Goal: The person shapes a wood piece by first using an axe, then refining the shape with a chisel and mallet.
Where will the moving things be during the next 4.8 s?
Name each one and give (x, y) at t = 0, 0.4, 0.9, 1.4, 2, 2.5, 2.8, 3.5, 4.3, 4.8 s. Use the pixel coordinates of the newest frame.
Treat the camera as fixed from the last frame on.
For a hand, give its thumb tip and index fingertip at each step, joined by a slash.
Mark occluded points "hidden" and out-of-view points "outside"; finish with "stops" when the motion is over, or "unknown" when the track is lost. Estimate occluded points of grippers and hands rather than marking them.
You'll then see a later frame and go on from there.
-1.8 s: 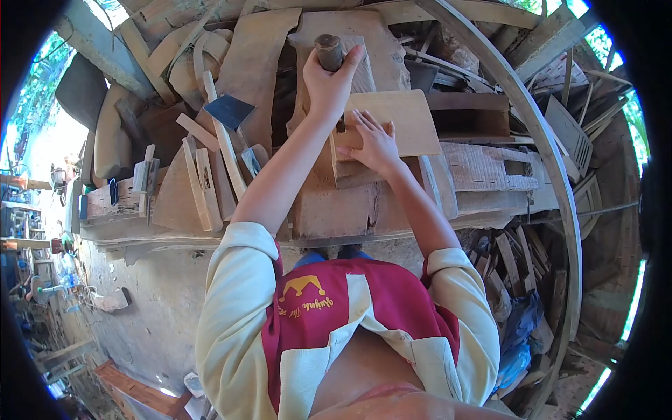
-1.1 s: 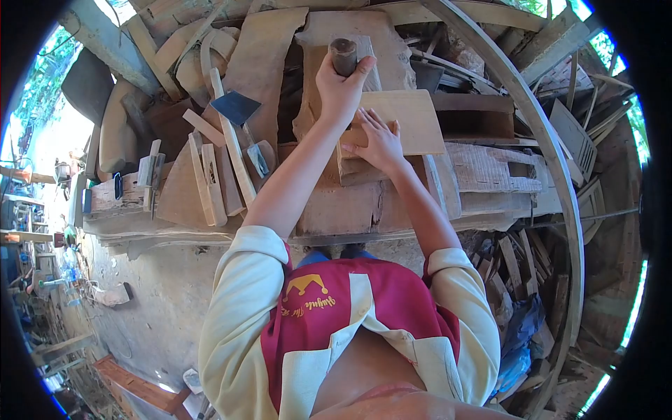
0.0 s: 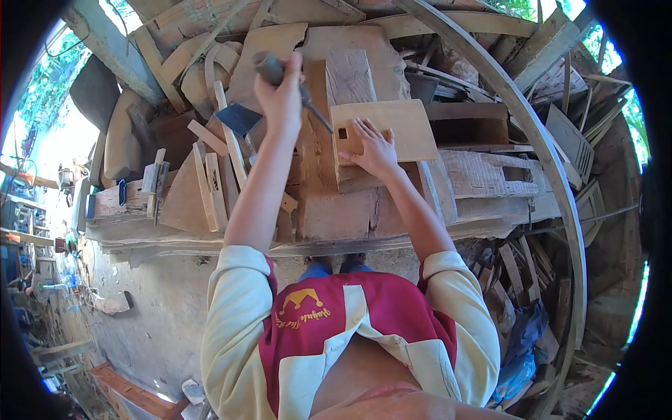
wooden-handled chisel: (295, 90) (226, 147) (178, 202) (169, 246) (166, 260) (167, 238) (166, 237) (201, 170) (355, 112) (367, 109)
flat wooden board with a small square hole: (384, 132) (382, 133) (363, 104) (178, 139) (185, 198) stops
narrow wood piece with a mortise slot: (216, 191) (216, 191) (216, 191) (216, 191) (216, 191) (228, 191) (221, 190) (340, 148) (368, 153) (372, 153)
left hand: (295, 55)/(286, 65) (175, 148)/(186, 148) (155, 228)/(163, 219) (154, 273)/(161, 262) (151, 283)/(157, 278) (150, 257)/(155, 253) (150, 257)/(154, 252) (162, 183)/(170, 177) (361, 105)/(348, 92) (379, 102)/(365, 93)
right hand: (342, 154)/(357, 121) (344, 172)/(350, 128) (359, 130)/(357, 106) (190, 158)/(161, 156) (192, 230)/(180, 230) (206, 163)/(216, 153) (197, 163)/(207, 150) (382, 129)/(387, 124) (416, 156)/(415, 153) (458, 180)/(454, 176)

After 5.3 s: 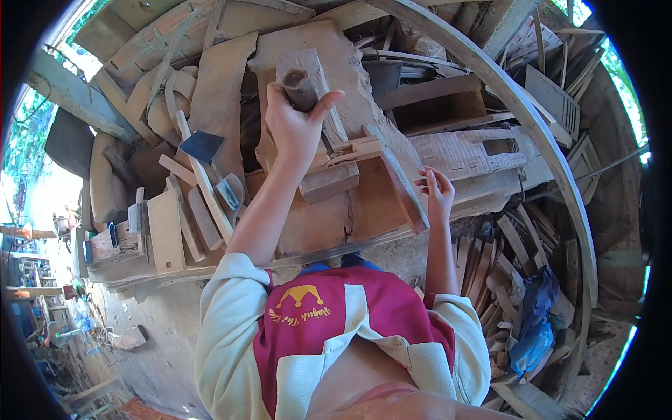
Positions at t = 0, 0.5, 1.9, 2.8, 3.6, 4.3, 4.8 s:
wooden-handled chisel: (310, 109) (317, 95) (341, 103) (319, 113) (325, 106) (327, 104) (325, 109)
long wooden bar mallet: (396, 177) (396, 175) (385, 67) (366, 63) (456, 21) (461, 21) (364, 71)
left hand: (338, 95)/(298, 91) (334, 72)/(308, 67) (356, 95)/(338, 89) (335, 89)/(315, 92) (343, 92)/(324, 89) stops
right hand: (430, 172)/(425, 168) (411, 190)/(423, 181) (449, 111)/(429, 63) (437, 91)/(407, 47) (465, 57)/(458, 16) (472, 73)/(453, 24) (439, 114)/(422, 71)

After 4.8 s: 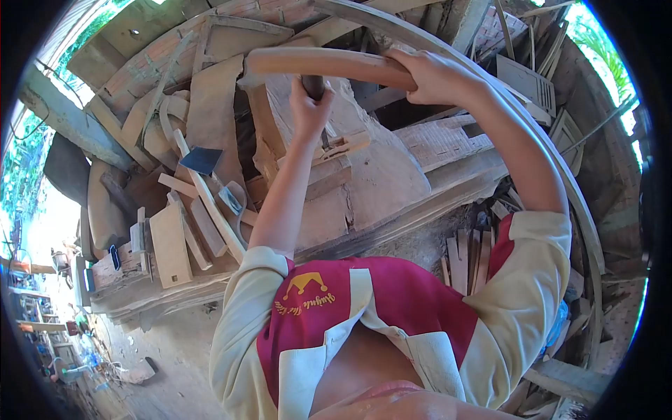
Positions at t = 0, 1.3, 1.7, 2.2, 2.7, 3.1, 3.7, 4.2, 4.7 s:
wooden-handled chisel: (317, 103) (319, 88) (328, 90) (330, 94) (337, 94) (328, 94) stops
long wooden bar mallet: (346, 66) (391, 149) (390, 148) (388, 147) (428, 29) (404, 11) (379, 10) (357, 52) (427, 1)
left hand: (329, 88)/(314, 86) (333, 66)/(320, 64) (344, 74)/(329, 72) (344, 84)/(331, 81) (350, 87)/(336, 81) (341, 90)/(330, 83) stops
right hand: (412, 88)/(393, 57) (400, 175)/(406, 154) (400, 175)/(405, 154) (400, 173)/(406, 151) (423, 70)/(441, 27) (428, 53)/outside (417, 52)/(385, 7) (418, 81)/(385, 39) (442, 36)/outside

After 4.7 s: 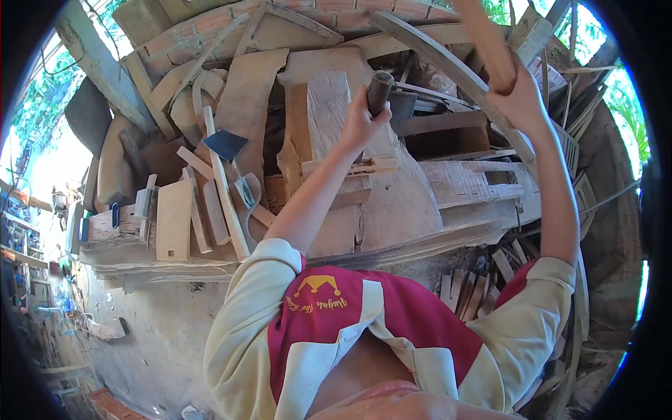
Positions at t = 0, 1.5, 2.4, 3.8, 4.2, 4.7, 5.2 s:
wooden-handled chisel: (372, 112) (374, 114) (366, 113) (363, 106) (389, 113) (403, 128) (380, 114)
long wooden bar mallet: (491, 50) (430, 85) (414, 192) (402, 182) stops
left hand: (388, 110)/(376, 99) (389, 110)/(378, 101) (380, 108)/(371, 98) (360, 170)/(344, 144) stops
right hand: (495, 88)/(497, 44) (480, 125)/(467, 90) (419, 211)/(428, 193) (350, 80)/(350, 76) (393, 85)/(392, 81) (416, 104)/(419, 103) (373, 90)/(379, 93)

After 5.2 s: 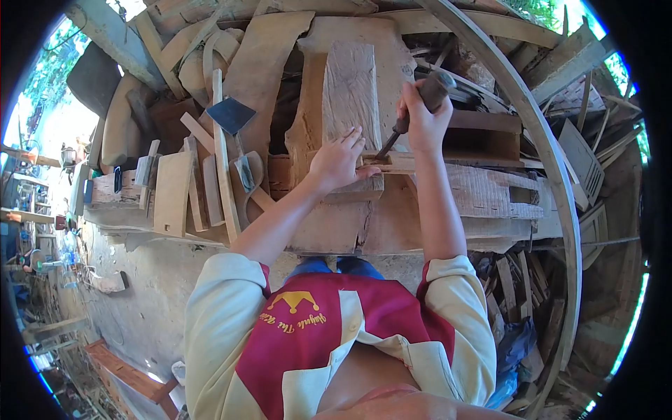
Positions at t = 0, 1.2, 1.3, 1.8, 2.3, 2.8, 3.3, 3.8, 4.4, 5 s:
wooden-handled chisel: (407, 118) (398, 98) (408, 101) (408, 141) (425, 144) (402, 111) (407, 116) (393, 115) (400, 112) (406, 114)
long wooden bar mallet: (415, 189) (415, 189) (415, 189) (415, 189) (415, 189) (415, 189) (415, 189) (439, 210) (459, 164) (565, 81)
left hand: (374, 171)/(359, 138) (376, 173)/(363, 141) (375, 171)/(361, 140) (376, 173)/(359, 141) (375, 170)/(360, 140) (378, 172)/(361, 140) (392, 98)/(376, 55) (418, 72)/(406, 74) (432, 79)/(418, 80) (441, 89)/(429, 84)
right hand: (404, 85)/(411, 90) (390, 58)/(396, 67) (407, 61)/(410, 70) (376, 144)/(391, 140) (425, 117)/(433, 124) (383, 86)/(392, 90) (389, 99)/(395, 92) (422, 188)/(441, 169) (466, 189)/(472, 181) (545, 93)/(559, 47)

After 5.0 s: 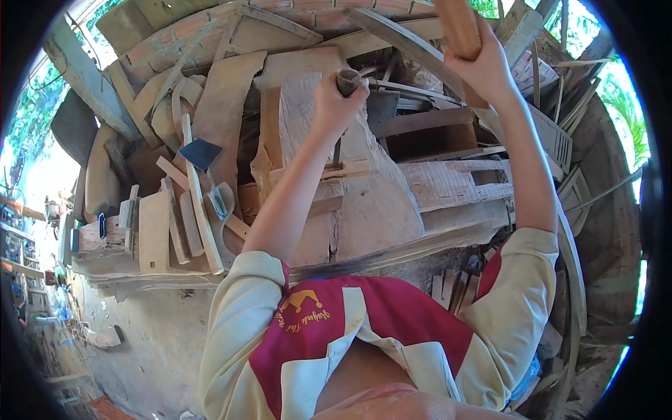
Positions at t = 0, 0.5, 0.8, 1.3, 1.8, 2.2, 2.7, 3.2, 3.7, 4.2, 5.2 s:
wooden-handled chisel: (342, 115) (347, 119) (348, 119) (345, 115) (343, 117) (342, 116) (342, 116) (331, 114) (336, 108) (326, 113) (368, 124)
long wooden bar mallet: (462, 37) (389, 75) (383, 74) (402, 57) (438, 70) (389, 167) (387, 179) stops
left hand: (366, 87)/(357, 87) (371, 89)/(363, 85) (372, 87)/(365, 81) (373, 84)/(365, 82) (368, 84)/(360, 84) (370, 78)/(359, 85) (370, 82)/(363, 79) (321, 187)/(310, 144) (321, 184)/(305, 155) (321, 184)/(303, 152) (316, 187)/(312, 157)
right hand: (451, 57)/(454, 14) (434, 87)/(421, 53) (430, 105)/(414, 72) (446, 88)/(435, 67) (439, 106)/(443, 82) (391, 192)/(401, 176) (355, 87)/(365, 65) (311, 72)/(316, 69) (317, 66)/(329, 75) (302, 83)/(312, 84) (389, 87)/(393, 81)

